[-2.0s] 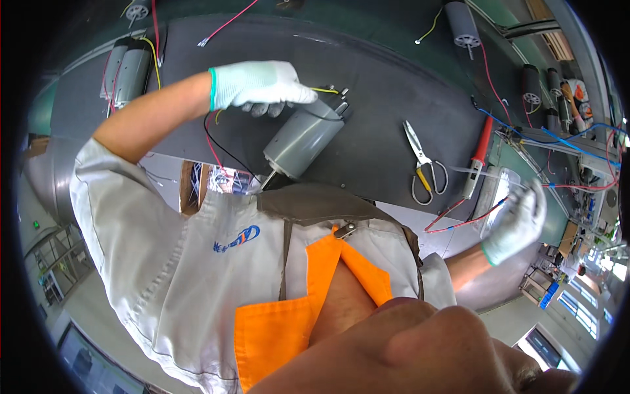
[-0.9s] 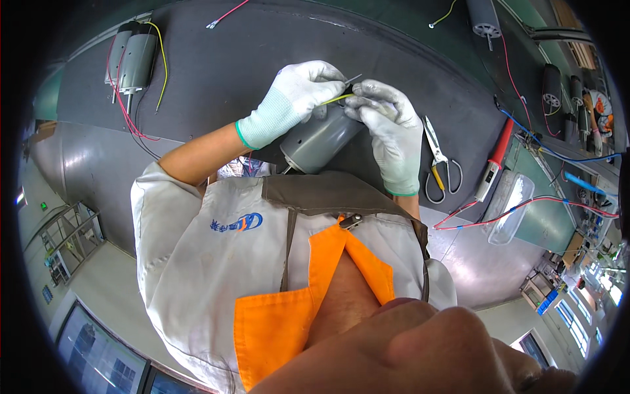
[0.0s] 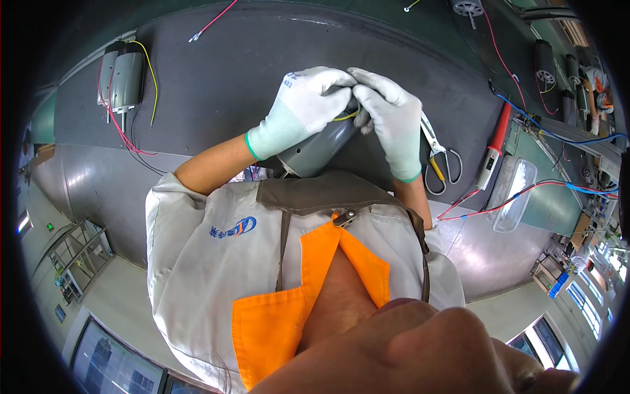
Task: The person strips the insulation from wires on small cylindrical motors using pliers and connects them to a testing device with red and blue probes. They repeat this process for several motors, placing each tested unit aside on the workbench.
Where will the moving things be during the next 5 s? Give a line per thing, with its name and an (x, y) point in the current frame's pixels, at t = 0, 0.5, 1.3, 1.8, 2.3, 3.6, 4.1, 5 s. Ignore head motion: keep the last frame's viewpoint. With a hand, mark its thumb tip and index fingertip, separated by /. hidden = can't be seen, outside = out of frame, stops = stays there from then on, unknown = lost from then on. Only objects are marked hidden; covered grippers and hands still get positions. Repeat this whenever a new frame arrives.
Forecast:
grey cylindrical motor with wires: (320, 146) (329, 138) (326, 153) (328, 147) (330, 143) (345, 4) outside outside
scissors with yellow handle: (436, 149) (436, 149) (436, 149) (438, 148) (432, 156) (442, 136) stops
blue test lead with black clip: (505, 100) (505, 100) (505, 100) (505, 100) (505, 100) (505, 100) (503, 99) (413, 122)
white zip tie: (361, 83) (368, 82) (387, 131) (415, 89) (386, 74) hidden hidden hidden
left hand: (346, 90)/(351, 78) (335, 91)/(338, 77) (357, 126)/(364, 117) (371, 114)/(380, 95) (393, 61)/(398, 76) outside (324, 86)/(345, 87) (357, 58)/(376, 58)
right hand: (360, 90)/(353, 74) (387, 71)/(384, 69) (412, 97)/(395, 95) (445, 158)/(456, 142) (410, 173)/(426, 141) (389, 28)/(385, 17) (523, 114)/(521, 100) (394, 106)/(390, 51)

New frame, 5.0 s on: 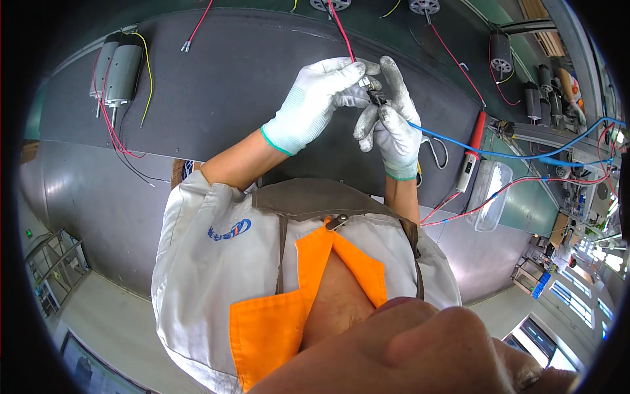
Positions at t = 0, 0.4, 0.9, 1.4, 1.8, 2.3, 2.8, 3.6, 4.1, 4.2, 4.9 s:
grey cylindrical motor with wires: (423, 5) (423, 5) (423, 5) (423, 5) (423, 5) (423, 5) (423, 5) outside outside outside (327, 83)
red test probe: (474, 150) (474, 150) (474, 150) (469, 140) (384, 58) (452, 115) (479, 147) stops
blue test lead with black clip: (406, 122) (406, 121) (394, 106) (361, 93) (351, 92) (361, 93) (430, 91) (481, 121) stops
left hand: (356, 66)/(371, 69) (359, 66)/(373, 69) (351, 68)/(369, 69) (328, 54)/(346, 54) (314, 57)/(333, 52) (329, 56)/(348, 58) (266, 32)/(269, 31) (409, 162)/(418, 150) (393, 89)/(400, 75) (372, 72)/(378, 57) (298, 49)/(306, 73)
right hand: (388, 109)/(383, 63) (390, 109)/(381, 64) (374, 98)/(373, 58) (463, 159)/(476, 154) (405, 82)/(403, 66) (449, 132)/(455, 120) (440, 106)/(433, 89) outside outside outside (330, 139)/(315, 139)

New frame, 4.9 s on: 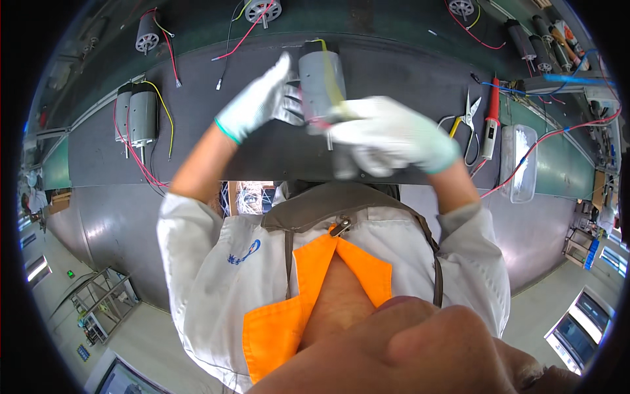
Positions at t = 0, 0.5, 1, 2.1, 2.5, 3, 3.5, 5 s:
grey cylindrical motor with wires: (322, 84) (329, 86) (327, 131) (324, 133) (325, 137) (332, 139) (339, 144) (344, 155)
white zip tie: hidden hidden hidden (319, 114) (346, 98) (356, 90) (368, 104) (370, 103)
left hand: (292, 61)/(308, 81) (323, 55)/(304, 58) (321, 96)/(315, 92) (323, 83)/(301, 122) (327, 89)/(325, 95) (346, 92)/(346, 93) (362, 100)/(363, 96) (352, 129)/(363, 112)
right hand: (328, 130)/(320, 135) (315, 147)/(306, 129) (525, 146)/(526, 145) (337, 131)/(336, 110) (357, 91)/(350, 81) (370, 90)/(368, 71) (370, 98)/(362, 86) (371, 56)/(359, 60)

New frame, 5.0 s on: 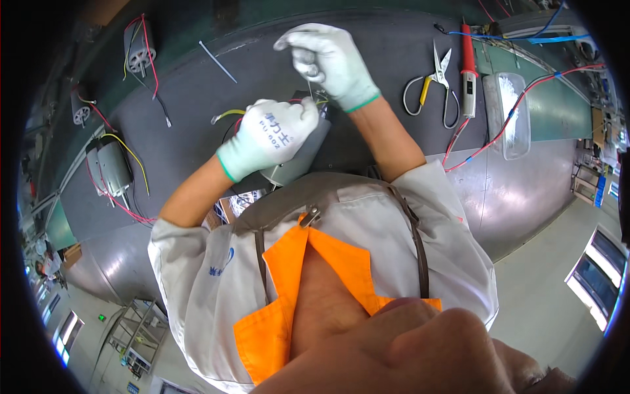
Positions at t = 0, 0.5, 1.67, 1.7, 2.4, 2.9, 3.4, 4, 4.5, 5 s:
grey cylindrical motor with wires: (300, 153) (163, 31) stops
scissors with yellow handle: (439, 77) (410, 115) (390, 92) (400, 100) stops
red test probe: (469, 71) (469, 71) (469, 71) (469, 71) (469, 71) (469, 71) (469, 71) (469, 71) (465, 54) (312, 21)
blue test lead with black clip: (452, 33) (452, 33) (452, 33) (452, 33) (452, 33) (317, 80) (349, 85) (334, 74) (269, 62) (266, 71)
white zip tie: (311, 91) (344, 46) hidden hidden hidden hidden hidden hidden hidden hidden
left hand: (302, 123)/(308, 100) (336, 71)/(338, 75) (215, 174)/(200, 139) (231, 167)/(212, 131) (223, 49)/(234, 38) (260, 62)/(284, 61) (248, 53)/(269, 47) (256, 51)/(274, 48) (215, 64)/(232, 51) (212, 76)/(227, 63)
right hand: (294, 40)/(284, 49) (410, 151)/(420, 123) (375, 116)/(375, 99) (363, 119)/(362, 110) (427, 44)/(427, 36) (367, 55)/(357, 53) (300, 93)/(288, 60) (294, 77)/(283, 37) (441, 59)/(455, 44) (340, 31)/(331, 9)

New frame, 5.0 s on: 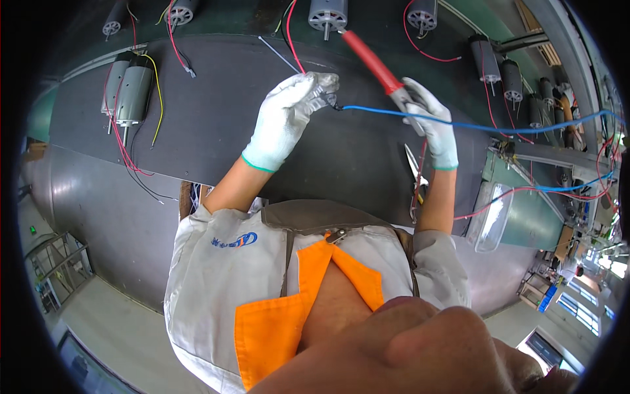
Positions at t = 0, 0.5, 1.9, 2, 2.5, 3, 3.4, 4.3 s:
grey cylindrical motor with wires: (422, 14) (422, 14) (422, 14) (422, 14) (391, 16) (332, 116) (331, 120) (328, 155)
red test probe: (389, 83) (436, 120) (479, 179) stops
blue test lead with black clip: (349, 107) (360, 110) (495, 146) stops
white zip tie: (279, 55) (279, 55) (427, 156) (428, 156) (436, 157) (445, 158) (445, 158) (434, 140)
left hand: (302, 80)/(319, 77) (315, 80)/(332, 82) (411, 183)/(423, 155) (419, 181)/(432, 159) (352, 79)/(343, 61) (297, 94)/(301, 89) (297, 88)/(300, 91) (323, 108)/(306, 108)
right hand: (409, 106)/(410, 83) (440, 142)/(450, 127) (428, 66)/(436, 44) (411, 39)/(424, 16) (385, 45)/(404, 22) (317, 174)/(315, 133) (349, 114)/(359, 84) (434, 141)/(440, 136)

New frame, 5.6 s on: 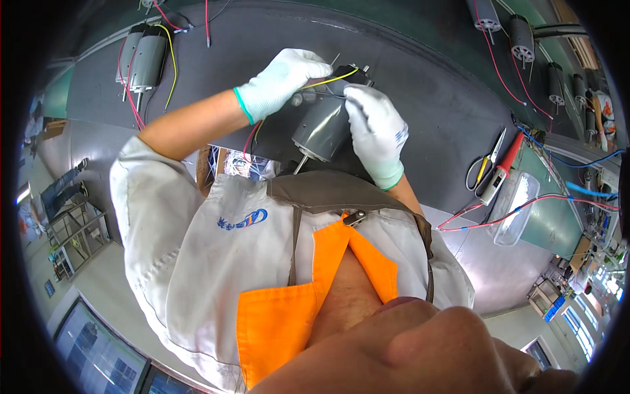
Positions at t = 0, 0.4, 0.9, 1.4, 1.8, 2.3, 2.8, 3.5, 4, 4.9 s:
grey cylindrical motor with wires: (330, 120) (336, 125) (340, 128) (338, 128) (337, 125) (340, 128) (345, 127) (334, 128) (343, 134) (347, 131)
scissors with yellow handle: (492, 158) (492, 158) (492, 158) (492, 158) (492, 158) (492, 158) (492, 158) (492, 158) (492, 158) (432, 153)
white zip tie: (333, 63) (367, 66) (384, 68) (382, 67) (379, 67) (383, 73) (387, 77) (381, 99) (402, 63) (392, 66)
left hand: (333, 65)/(329, 75) (354, 72)/(354, 70) (368, 72)/(368, 71) (367, 74)/(368, 71) (363, 72)/(363, 68) (371, 74)/(372, 69) (359, 80)/(360, 70) (356, 96)/(357, 85) (367, 104)/(371, 89) (399, 50)/(407, 64)
right hand: (352, 104)/(351, 88) (381, 73)/(384, 48) (382, 75)/(376, 53) (386, 75)/(377, 53) (394, 73)/(394, 47) (382, 73)/(369, 57) (405, 75)/(401, 71) (399, 78)/(384, 81) (467, 110)/(473, 100) (418, 167)/(430, 135)

